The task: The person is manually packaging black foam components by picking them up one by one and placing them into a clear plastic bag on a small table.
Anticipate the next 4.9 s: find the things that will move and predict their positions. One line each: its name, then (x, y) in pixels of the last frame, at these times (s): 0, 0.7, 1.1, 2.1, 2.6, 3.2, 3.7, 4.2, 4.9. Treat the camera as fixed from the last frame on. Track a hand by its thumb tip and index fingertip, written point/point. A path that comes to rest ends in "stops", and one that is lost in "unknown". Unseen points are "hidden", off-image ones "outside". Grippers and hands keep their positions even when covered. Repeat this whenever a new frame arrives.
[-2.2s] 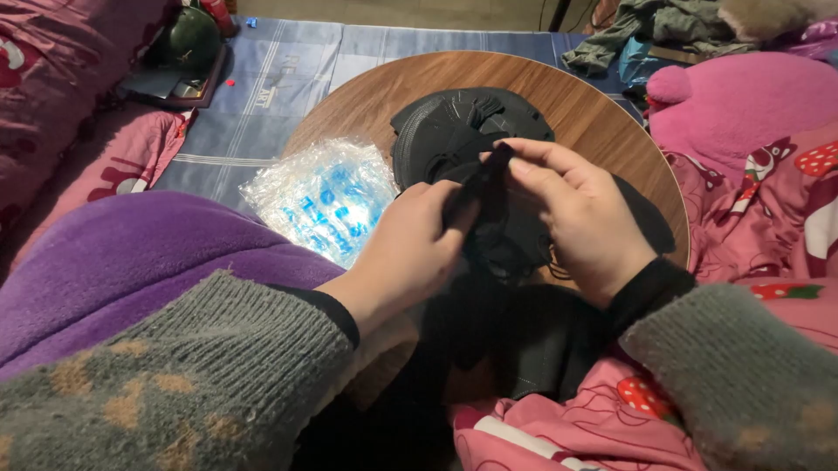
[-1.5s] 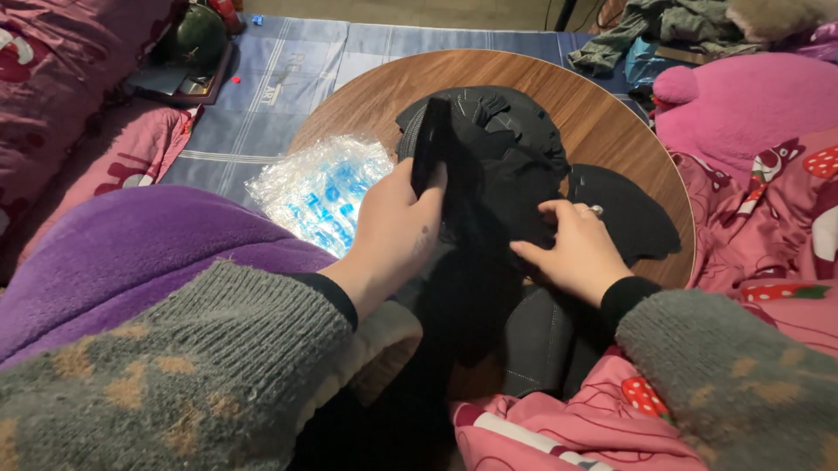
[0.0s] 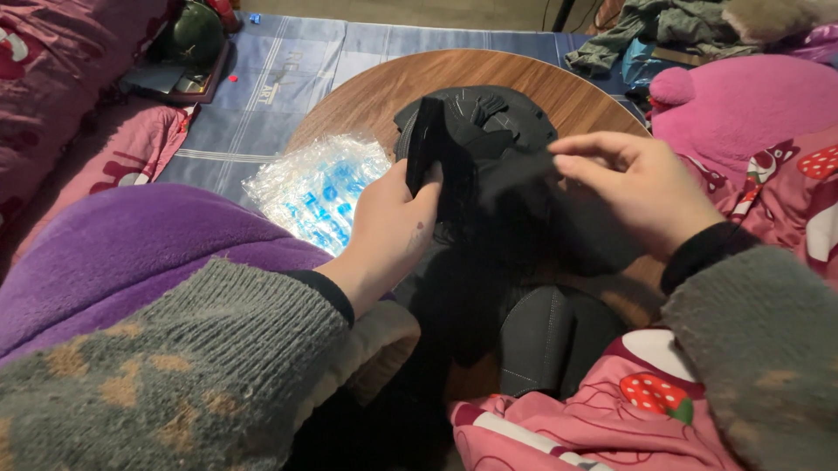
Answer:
stack of black face masks: (432, 160) (444, 169) (446, 174) (484, 203) (487, 203) (478, 207) (491, 211) (493, 213) (485, 231)
single black face mask: (550, 203) (546, 170) (528, 163) (500, 215) (496, 222) (488, 226) hidden hidden hidden
left hand: (434, 168)/(419, 204) (452, 166)/(470, 187) (460, 162)/(476, 184) (489, 179)/(515, 203) (481, 171)/(508, 201) (477, 164)/(501, 204) (500, 195)/(496, 231) (499, 193)/(504, 237) (525, 244)/(504, 269)
right hand: (560, 165)/(549, 153) (595, 107)/(592, 120) (609, 98)/(609, 117) (518, 159)/(517, 158) (504, 179)/(531, 173) (493, 189)/(518, 178) (502, 173)/(523, 167) (515, 160)/(526, 161) (497, 188)/(498, 183)

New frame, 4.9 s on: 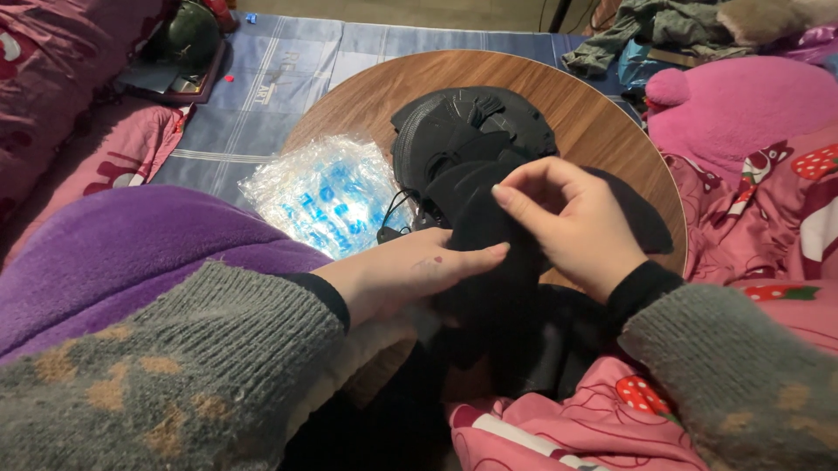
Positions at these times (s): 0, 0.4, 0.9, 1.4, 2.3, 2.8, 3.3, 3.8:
stack of black face masks: (484, 235) (487, 237) (471, 205) (481, 205) (478, 186) (479, 182) (482, 204) (485, 211)
left hand: (525, 249)/(503, 273) (506, 234)/(492, 262) (470, 173)/(477, 201) (468, 173)/(473, 202) (446, 140)/(492, 172) (463, 156)/(485, 180) (492, 201)/(492, 225) (489, 188)/(490, 221)
right hand: (497, 192)/(498, 186) (494, 196)/(492, 189) (507, 196)/(516, 177) (514, 197)/(531, 188) (519, 168)/(530, 164) (519, 171)/(534, 167) (499, 190)/(499, 146) (498, 198)/(509, 131)

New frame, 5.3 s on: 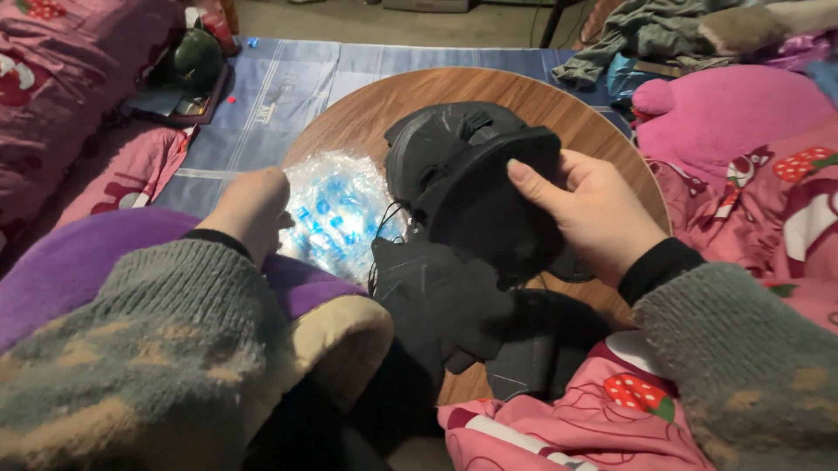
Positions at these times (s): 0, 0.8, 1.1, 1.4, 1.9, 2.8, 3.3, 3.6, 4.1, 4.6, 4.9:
stack of black face masks: (495, 203) (503, 206) (502, 206) (501, 204) (498, 206) (485, 202) (501, 205) (509, 197) (521, 190) (527, 186) (514, 192)
clear plastic bag with blue print: (330, 218) (330, 218) (331, 213) (329, 212) (335, 205) (340, 175) (420, 193) (429, 187) (448, 195) (453, 184) (441, 200)
clear plastic bag with blue print: hidden hidden hidden hidden hidden hidden hidden (376, 182) (350, 174) (331, 208) (335, 221)
left hand: (270, 207)/(270, 203) (307, 213)/(293, 220) (300, 204)/(282, 213) (296, 219)/(281, 223) (303, 199)/(267, 190) (313, 72)/(322, 94) (309, 60)/(365, 118) (359, 73)/(455, 166) (319, 127)/(332, 121) (280, 173)/(268, 206) (362, 113)/(386, 183)
right hand: (501, 159)/(501, 167) (507, 164)/(501, 168) (510, 166)/(506, 170) (509, 165)/(504, 171) (506, 170)/(503, 174) (515, 169)/(495, 163) (519, 159)/(495, 159) (537, 142)/(501, 147) (554, 130)/(509, 142) (561, 128)/(519, 136) (544, 135)/(512, 148)

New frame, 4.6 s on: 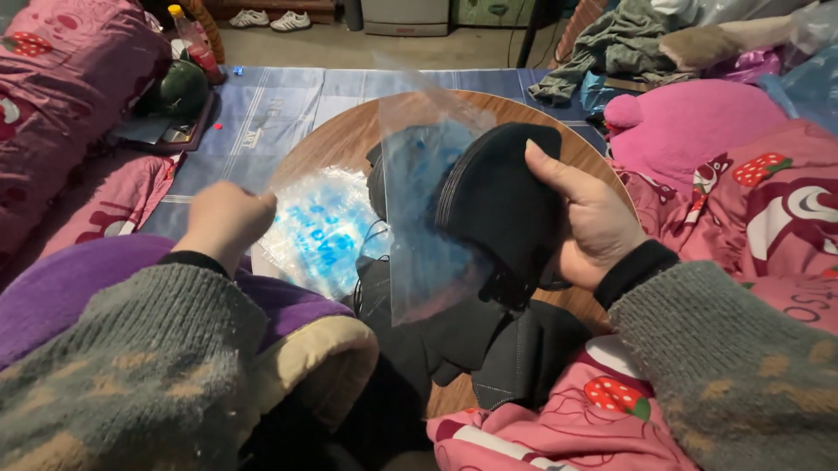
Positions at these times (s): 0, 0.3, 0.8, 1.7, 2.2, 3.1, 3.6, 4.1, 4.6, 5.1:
stack of black face masks: (501, 203) (490, 209) (487, 237) (481, 245) (476, 251) (462, 270) (463, 275) (464, 267) (483, 254) (498, 234)
clear plastic bag with blue print: (435, 203) (423, 219) (423, 258) (429, 259) (429, 252) (424, 269) (422, 272) (423, 265) (461, 261) (481, 226)
clear plastic bag with blue print: (321, 229) (301, 229) stops
left hand: (270, 198)/(259, 229) (343, 141)/(371, 204) (380, 155)/(416, 199) (389, 189)/(420, 210) (388, 188)/(412, 200) (398, 195)/(416, 218) (395, 194)/(415, 221) (404, 195)/(417, 215) (453, 219)/(468, 197) (463, 216)/(478, 186)
right hand: (529, 149)/(493, 157) (513, 156)/(486, 168) (486, 190)/(474, 197) (478, 204)/(471, 212) (465, 216)/(469, 223) (443, 250)/(446, 256) (439, 254)/(443, 259) (444, 242)/(449, 246) (475, 199)/(477, 206) (493, 175)/(498, 185)

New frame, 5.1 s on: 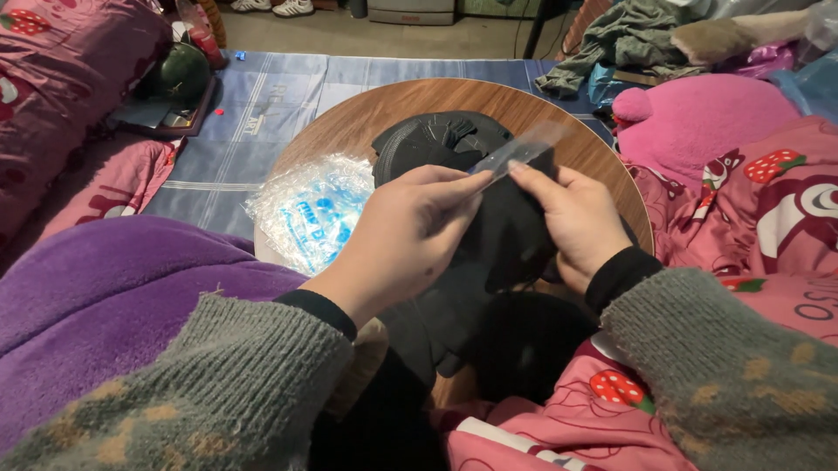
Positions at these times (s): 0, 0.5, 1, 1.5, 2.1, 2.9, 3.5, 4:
stack of black face masks: (508, 225) (493, 211) (492, 223) (509, 218) (498, 183) (494, 172) (473, 193) (438, 156)
clear plastic bag with blue print: (491, 216) (463, 191) (484, 213) (473, 180) (465, 147) (500, 165) (484, 190) (434, 156)
left hand: (475, 204)/(492, 174) (425, 161)/(448, 162) (457, 184)/(473, 176) (469, 189)/(486, 150) (500, 205)/(509, 163) (546, 247)/(567, 205) (455, 163)/(433, 167) (399, 125)/(417, 135)
right hand: (505, 164)/(508, 175) (481, 185)/(488, 166) (464, 225)/(476, 209) (515, 138)/(484, 159) (510, 165)/(511, 150) (528, 144)/(511, 165) (485, 204)/(480, 177) (554, 145)/(542, 142)

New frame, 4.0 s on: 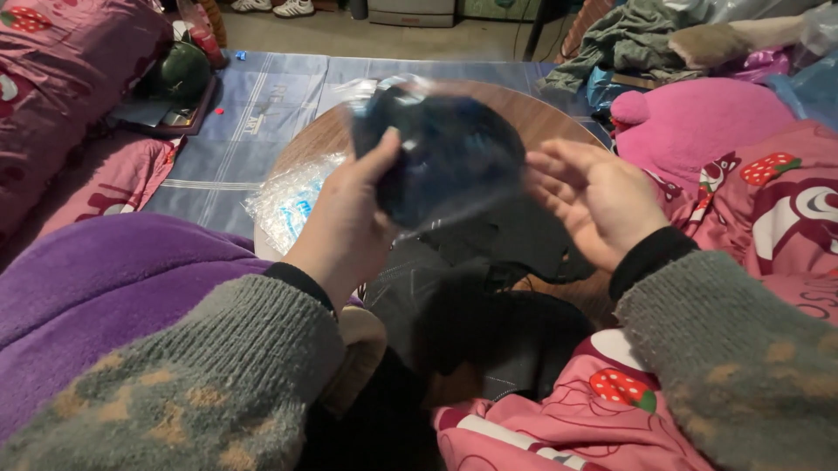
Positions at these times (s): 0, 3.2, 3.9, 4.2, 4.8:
left hand: (405, 126)/(422, 136) (431, 147)/(460, 154) (438, 161)/(468, 170) (442, 167)/(468, 173) (449, 181)/(469, 187)
right hand: (556, 147)/(544, 144) outside outside outside unknown

